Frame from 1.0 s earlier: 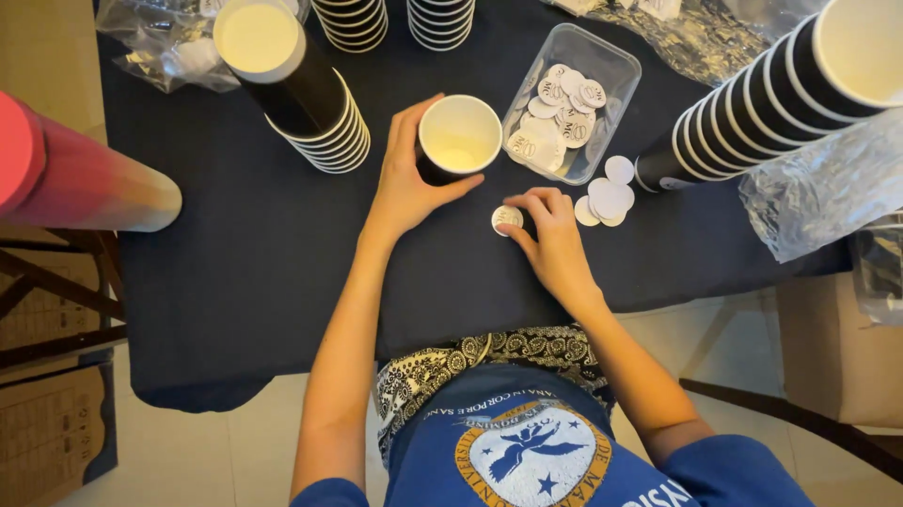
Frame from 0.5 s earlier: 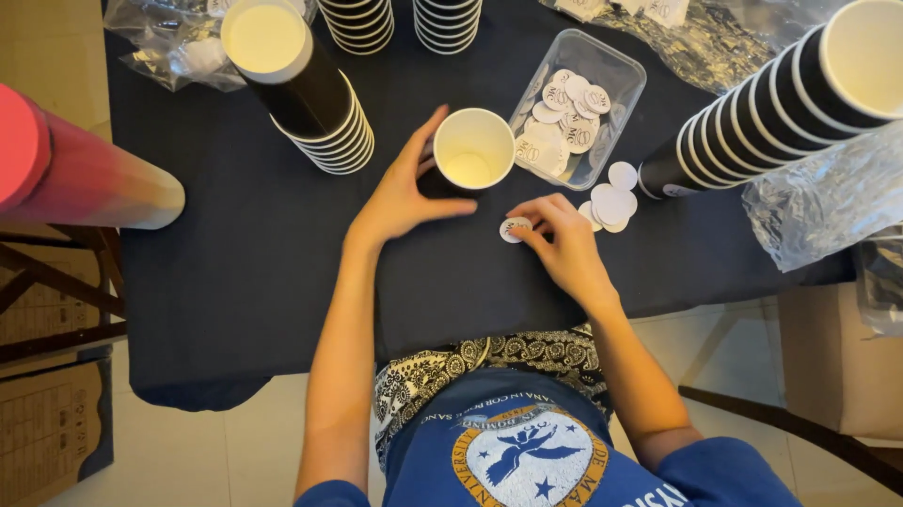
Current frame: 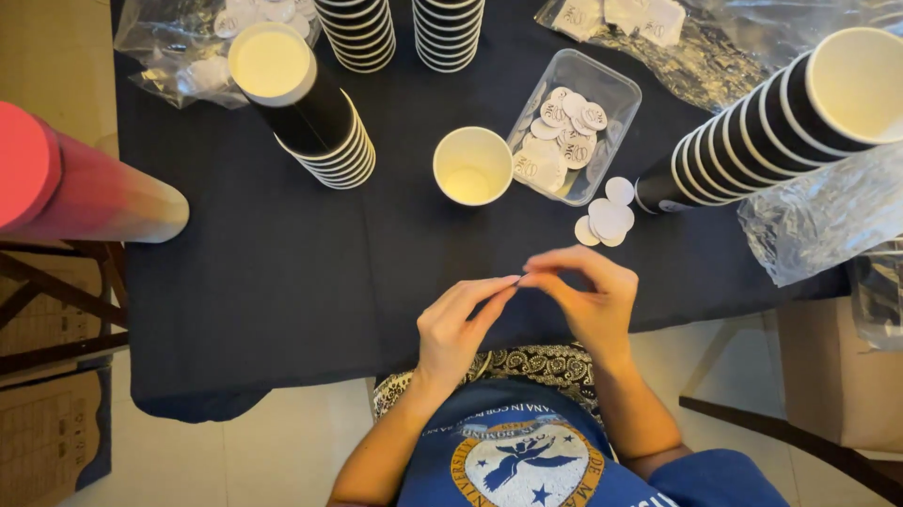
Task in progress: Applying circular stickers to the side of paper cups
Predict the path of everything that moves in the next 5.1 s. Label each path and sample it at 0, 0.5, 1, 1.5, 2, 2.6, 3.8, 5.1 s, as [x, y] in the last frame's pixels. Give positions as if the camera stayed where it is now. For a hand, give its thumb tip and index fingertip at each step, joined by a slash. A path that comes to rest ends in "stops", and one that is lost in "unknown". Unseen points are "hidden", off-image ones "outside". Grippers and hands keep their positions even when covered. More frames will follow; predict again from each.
round white printed sticker: [521, 279] [514, 270] [496, 272] [503, 279] [509, 276] [509, 273] [511, 263] [507, 306]
round white sticker backing paper: hidden hidden hidden hidden hidden [522, 280] [614, 222] [602, 217]
left hand: [512, 293]/[513, 280] [503, 278]/[502, 271] [498, 285]/[493, 271] [519, 289]/[505, 278] [516, 282]/[508, 275] [517, 284]/[514, 281] [487, 273]/[494, 266] [488, 312]/[498, 315]
right hand: [516, 276]/[524, 268] [515, 274]/[528, 267] [491, 294]/[499, 288] [507, 293]/[509, 281] [511, 293]/[515, 279] [527, 273]/[529, 276] [604, 241]/[606, 223] [515, 304]/[512, 294]

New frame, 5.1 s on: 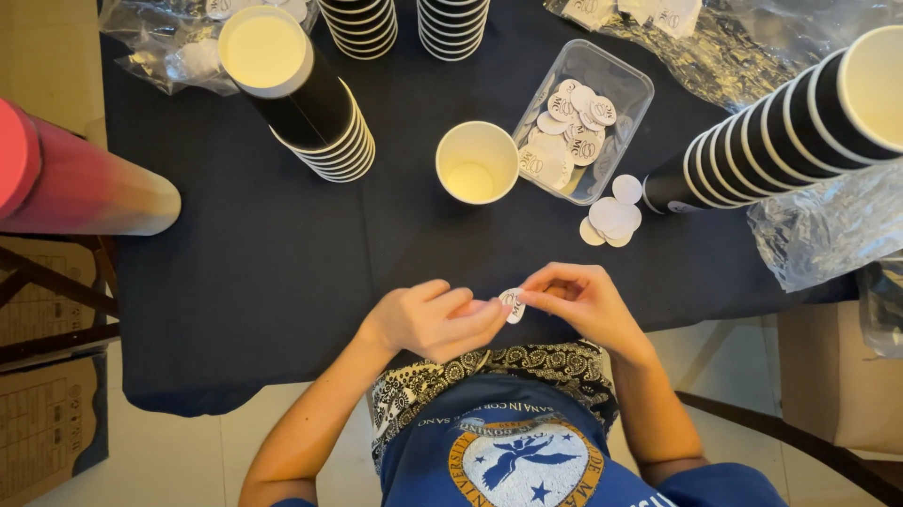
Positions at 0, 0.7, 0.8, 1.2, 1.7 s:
black paper cup: [476, 166] [480, 162] [488, 171] [505, 225] [479, 200]
round white printed sticker: [511, 304] [495, 292] [498, 295] [521, 303] [516, 302]
left hand: [491, 311]/[501, 313] [509, 205]/[458, 117] [512, 217]/[472, 133] [518, 229]/[516, 194] [504, 227]/[460, 170]
right hand: [519, 301]/[515, 291] [510, 292]/[510, 288] [515, 299]/[515, 293] [537, 310]/[539, 292] [530, 303]/[537, 299]

